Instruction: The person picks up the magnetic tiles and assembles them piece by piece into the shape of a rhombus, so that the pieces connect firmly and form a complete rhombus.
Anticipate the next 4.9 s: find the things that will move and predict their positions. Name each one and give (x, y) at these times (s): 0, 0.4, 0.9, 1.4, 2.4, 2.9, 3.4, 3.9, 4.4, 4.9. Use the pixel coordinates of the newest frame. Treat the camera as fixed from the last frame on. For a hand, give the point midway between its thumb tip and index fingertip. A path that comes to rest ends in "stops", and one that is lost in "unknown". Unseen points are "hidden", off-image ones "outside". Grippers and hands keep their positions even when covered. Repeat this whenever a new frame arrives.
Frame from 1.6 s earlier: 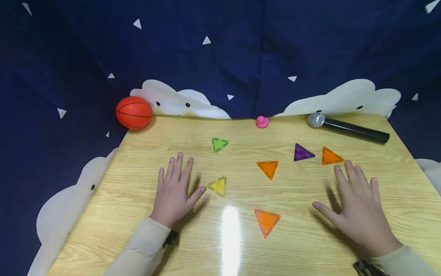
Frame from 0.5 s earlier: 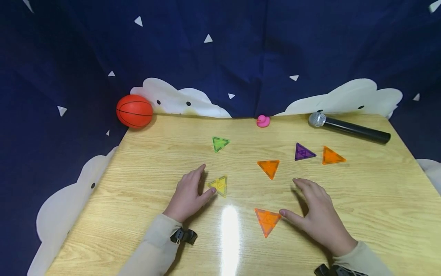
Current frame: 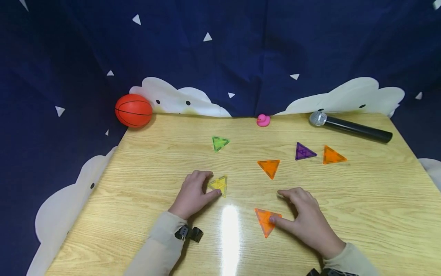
yellow triangular magnetic tile: (220, 185) (220, 184) (220, 185) (221, 185) (232, 189) (235, 190) (241, 193) (245, 195) stops
orange triangular magnetic tile: (267, 220) (268, 219) (268, 219) (267, 217) (264, 209) (262, 205) (261, 202) (261, 197) stops
left hand: (218, 183) (222, 184) (223, 186) (224, 186) (234, 190) (238, 191) (244, 194) (247, 196) stops
right hand: (275, 205) (266, 216) (265, 223) (265, 220) (265, 206) (263, 202) (263, 199) (263, 195) stops

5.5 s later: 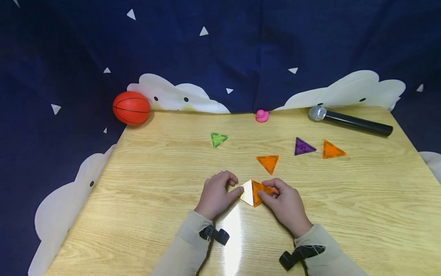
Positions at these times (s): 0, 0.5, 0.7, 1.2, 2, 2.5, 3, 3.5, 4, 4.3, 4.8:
left hand: (242, 186) (230, 171) (226, 166) (218, 154) (216, 144) (216, 136) (218, 137) (221, 136) (219, 139) stops

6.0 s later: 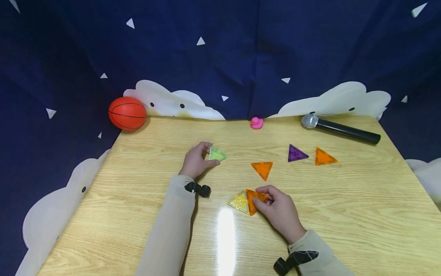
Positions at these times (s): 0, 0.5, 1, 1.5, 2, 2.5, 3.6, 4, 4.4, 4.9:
green triangular magnetic tile: (216, 155) (216, 160) (217, 166) (217, 172) (218, 174) (224, 178) (233, 185) (234, 186) stops
left hand: (217, 153) (217, 160) (217, 164) (218, 167) (218, 168) (222, 171) (231, 178) (233, 180) (233, 181) (236, 184)

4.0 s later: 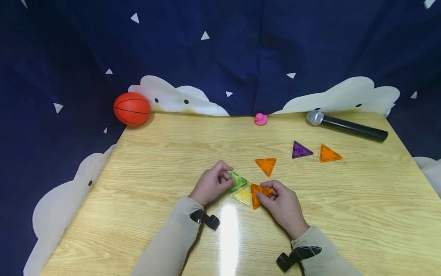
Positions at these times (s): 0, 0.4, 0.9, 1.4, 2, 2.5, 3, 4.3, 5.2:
green triangular magnetic tile: (237, 182) (237, 182) (240, 182) (241, 183) (241, 186) (242, 188) stops
left hand: (236, 176) (236, 177) (239, 180) (244, 184) (247, 186) (249, 188) (251, 189) stops

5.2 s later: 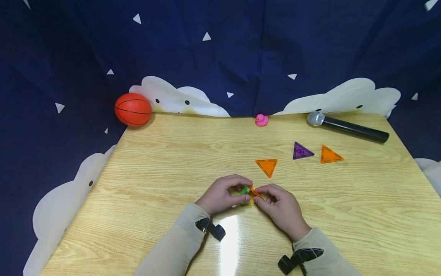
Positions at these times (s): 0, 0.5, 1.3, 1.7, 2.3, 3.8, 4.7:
yellow triangular magnetic tile: (252, 199) (246, 189) (228, 173) (218, 169) (214, 167) stops
orange triangular magnetic tile: (256, 193) (247, 183) (229, 167) (219, 162) (215, 160) stops
green triangular magnetic tile: (245, 191) (236, 181) (219, 168) (210, 164) hidden (205, 165) (205, 165)
purple triangular magnetic tile: (301, 152) (301, 152) (301, 152) (301, 152) (301, 152) (296, 158) (293, 176)
left hand: (253, 191) (244, 181) (226, 167) (216, 162) (211, 156) (269, 166) (269, 169)
right hand: (256, 195) (264, 189) (280, 177) (292, 169) (311, 153) (300, 160) (295, 174)

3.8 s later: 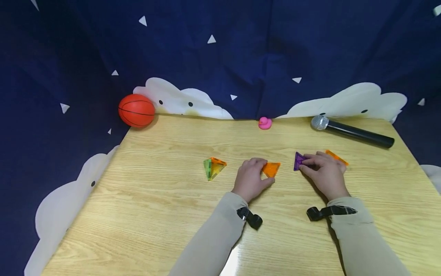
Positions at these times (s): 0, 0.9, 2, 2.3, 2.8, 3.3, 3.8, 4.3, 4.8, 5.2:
orange triangular magnetic tile: (271, 169) (270, 171) (271, 177) (272, 178) (274, 181) (277, 186) (278, 186) (280, 186) (282, 186) (284, 184)
purple triangular magnetic tile: (300, 162) (297, 180) (297, 189) stops
left hand: (272, 170) (272, 172) (275, 178) (277, 180) (274, 176) (276, 179) (278, 181) (281, 182) stops
right hand: (303, 164) (299, 178) (299, 186) stops

